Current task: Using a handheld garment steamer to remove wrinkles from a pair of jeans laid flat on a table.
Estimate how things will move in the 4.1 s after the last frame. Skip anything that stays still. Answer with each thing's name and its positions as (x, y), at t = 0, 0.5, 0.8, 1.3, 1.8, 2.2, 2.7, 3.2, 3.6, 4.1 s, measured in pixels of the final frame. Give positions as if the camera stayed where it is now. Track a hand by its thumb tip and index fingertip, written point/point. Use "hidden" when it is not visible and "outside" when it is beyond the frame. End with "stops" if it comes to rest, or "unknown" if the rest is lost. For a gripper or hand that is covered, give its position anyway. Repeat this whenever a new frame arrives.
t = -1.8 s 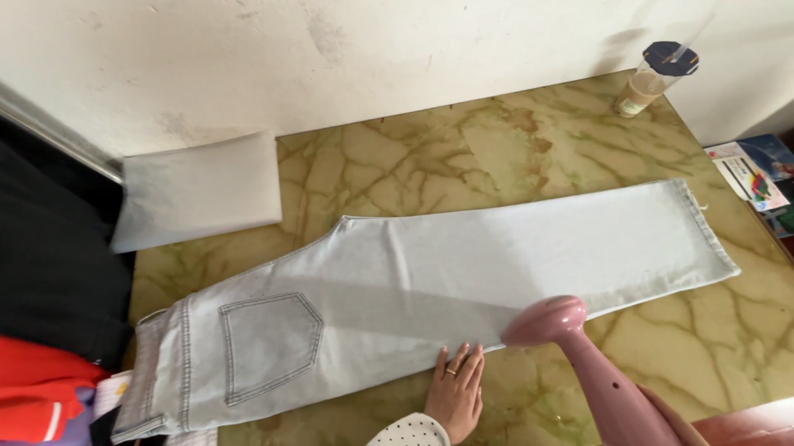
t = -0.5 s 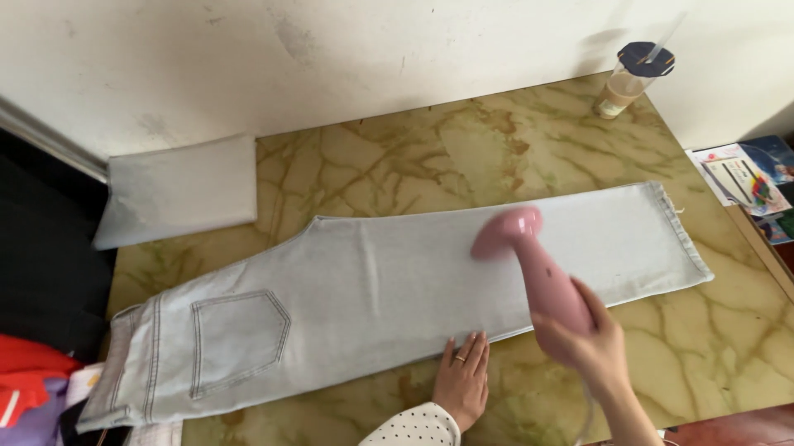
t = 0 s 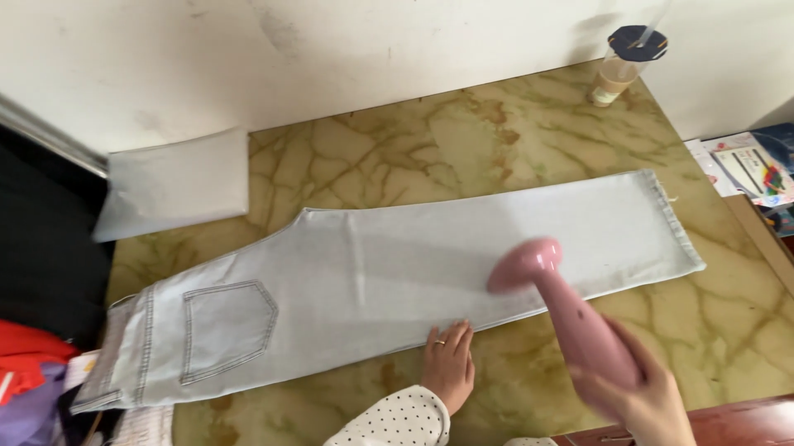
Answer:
pink handheld garment steamer: (572, 321) (549, 253) (560, 261) (615, 333) (574, 248) (625, 339) (582, 233) (633, 323) (588, 228) (665, 330)
left hand: (470, 358)/(473, 327) (501, 356)/(501, 322) (499, 357)/(500, 322) (499, 355)/(501, 322) (496, 358)/(497, 323) (494, 363)/(497, 326) (489, 359)/(492, 323) (503, 356)/(512, 319) (529, 355)/(533, 316) (530, 357)/(535, 318)
right hand: (568, 358)/(590, 309) (551, 301)/(578, 260) (562, 310)/(586, 267) (616, 385)/(643, 334) (566, 287)/(599, 253) (620, 396)/(649, 343) (570, 271)/(604, 240) (632, 372)/(662, 326) (577, 267)/(616, 236) (665, 384)/(702, 337)

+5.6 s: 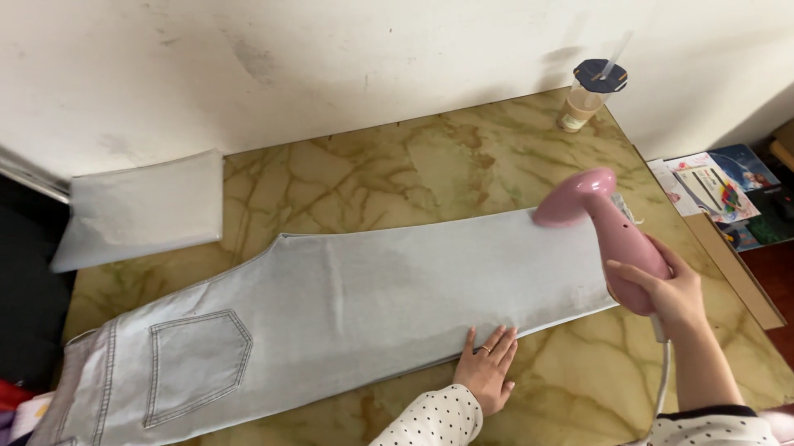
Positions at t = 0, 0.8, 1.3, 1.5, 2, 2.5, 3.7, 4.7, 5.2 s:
pink handheld garment steamer: (613, 230) (590, 358) (517, 265) (511, 263) (575, 362) (498, 271) (511, 318) (517, 335) (495, 307)
left hand: (513, 382)/(514, 341) (481, 377)/(476, 338) (468, 386)/(463, 346) (467, 387)/(461, 346) (467, 387)/(462, 348) (466, 387)/(460, 346) (464, 387)/(460, 347) (459, 378)/(455, 343) (439, 363)/(443, 334)
right hand: (613, 268)/(642, 241) (594, 426)/(626, 361) (519, 309)/(544, 269) (513, 308)/(537, 266) (589, 441)/(588, 401) (501, 316)/(523, 272) (512, 370)/(536, 319) (523, 387)/(536, 328) (497, 354)/(519, 304)

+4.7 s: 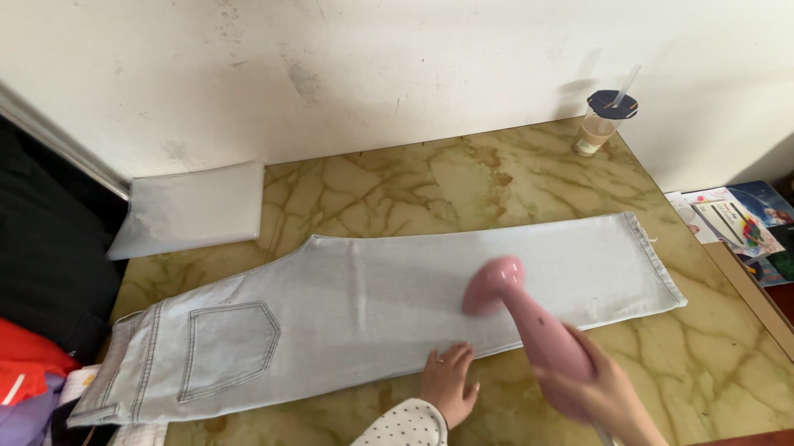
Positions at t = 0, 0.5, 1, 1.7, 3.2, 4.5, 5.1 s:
pink handheld garment steamer: (533, 327) (512, 301) (512, 314) (464, 256) (504, 368) (414, 316) (422, 363)
left hand: (474, 382)/(471, 348) (455, 367)/(460, 338) (459, 377)/(463, 346) (462, 373)/(465, 342) (413, 376)/(418, 348) (400, 401)/(413, 371) (389, 415)/(403, 386)
right hand: (538, 374)/(551, 324) (514, 343)/(536, 301) (511, 356)/(533, 312) (464, 292)/(489, 257) (432, 337)/(458, 331) (402, 359)/(442, 321) (407, 419)/(444, 366)

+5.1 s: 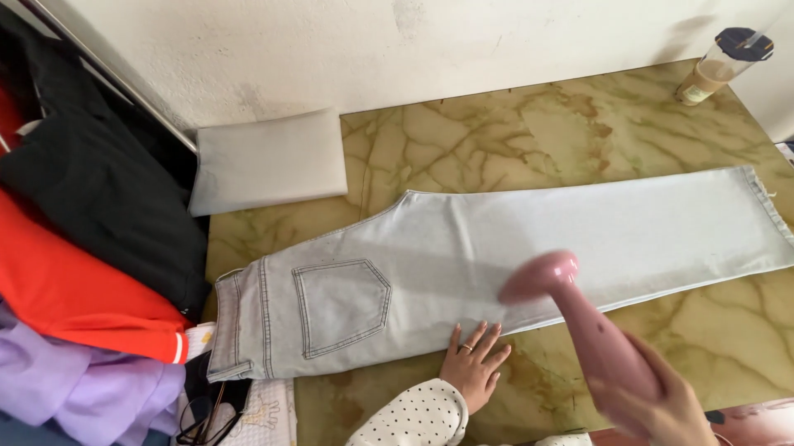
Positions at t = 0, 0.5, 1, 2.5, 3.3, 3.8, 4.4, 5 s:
pink handheld garment steamer: (589, 328) (522, 238) (558, 336) (487, 276) (511, 334) (453, 257) (495, 290) (531, 314)
left hand: (499, 375)/(509, 347) (499, 376)/(511, 348) (480, 362)/(484, 332) (485, 361)/(483, 333) (441, 332)/(414, 301) (443, 331)/(414, 301) (465, 337)/(443, 299) (481, 363)/(474, 321)
right hand: (590, 385)/(610, 331) (520, 279)/(546, 244) (563, 397)/(582, 340) (488, 323)/(512, 276) (448, 332)/(479, 306) (450, 305)/(476, 253) (501, 353)/(513, 325) (532, 358)/(550, 310)

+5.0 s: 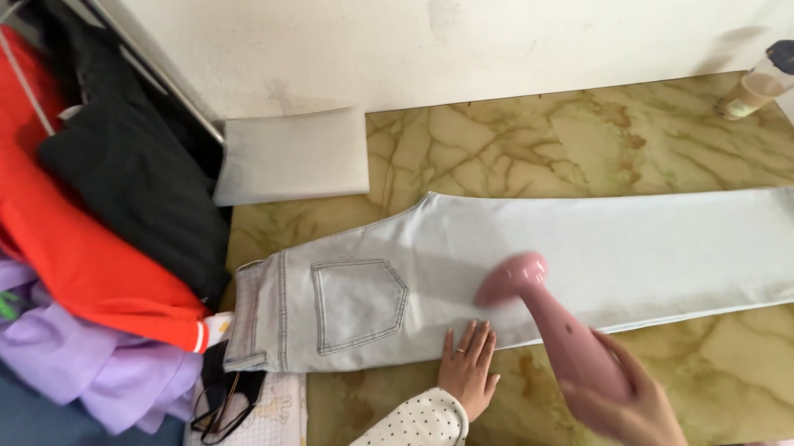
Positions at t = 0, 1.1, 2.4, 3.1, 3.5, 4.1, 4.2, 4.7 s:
pink handheld garment steamer: (560, 331) (602, 370) (560, 276) (638, 379) (585, 270) (661, 374) (659, 383) (602, 246)
left hand: (498, 374)/(493, 331) (493, 373)/(492, 338) (511, 386)/(514, 345) (516, 384)/(516, 344) (522, 385)/(524, 346) (535, 379)/(537, 342) (546, 381)/(548, 344) (535, 390)/(545, 350)
right hand: (559, 377)/(580, 328) (580, 374)/(606, 326) (559, 322)/(588, 284) (636, 430)/(660, 377) (582, 311)/(611, 278) (658, 422)/(687, 372) outside/(703, 400) (594, 285)/(623, 256)

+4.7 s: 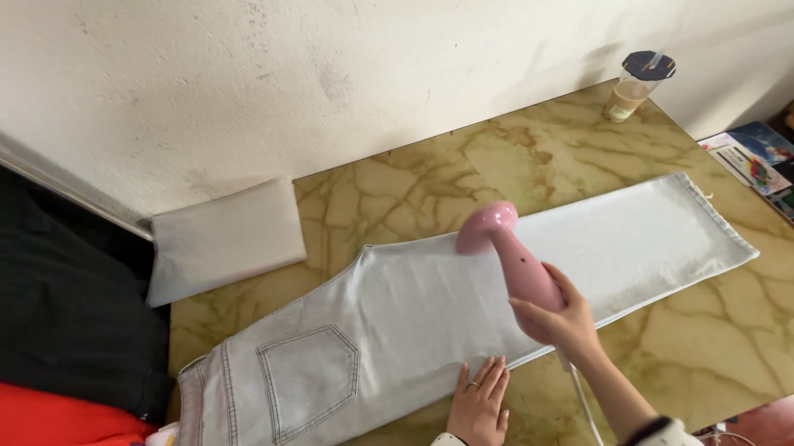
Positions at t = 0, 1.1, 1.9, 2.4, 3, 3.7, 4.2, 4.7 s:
pink handheld garment steamer: (517, 265) (536, 248) (614, 329) (580, 261) (617, 288) (698, 336) (623, 232) (732, 315)
left hand: (507, 414)/(507, 370) (518, 400)/(520, 360) (535, 395)/(537, 355) (532, 396)/(533, 356) (559, 382)/(557, 342) (577, 357)/(563, 324) (576, 360)/(566, 326) (617, 359)/(600, 322)
right hand: (516, 305)/(540, 268) (536, 286)/(560, 253) (623, 384)/(643, 334) (585, 303)/(605, 265) (628, 333)/(646, 291) (728, 389)/(726, 333) (638, 268)/(639, 233) (765, 368)/(761, 317)

